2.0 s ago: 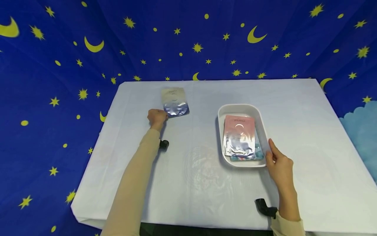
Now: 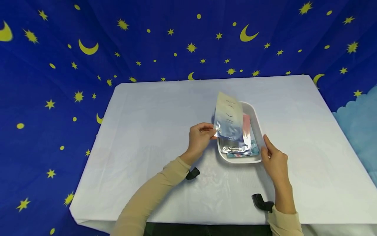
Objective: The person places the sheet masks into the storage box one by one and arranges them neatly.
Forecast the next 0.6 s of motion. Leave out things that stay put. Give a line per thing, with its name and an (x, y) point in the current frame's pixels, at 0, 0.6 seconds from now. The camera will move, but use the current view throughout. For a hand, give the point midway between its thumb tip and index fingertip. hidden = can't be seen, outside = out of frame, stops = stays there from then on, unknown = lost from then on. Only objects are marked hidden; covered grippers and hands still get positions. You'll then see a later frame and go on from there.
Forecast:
cream and blue sheet mask packet: (229, 117) (234, 128)
left hand: (215, 129) (226, 137)

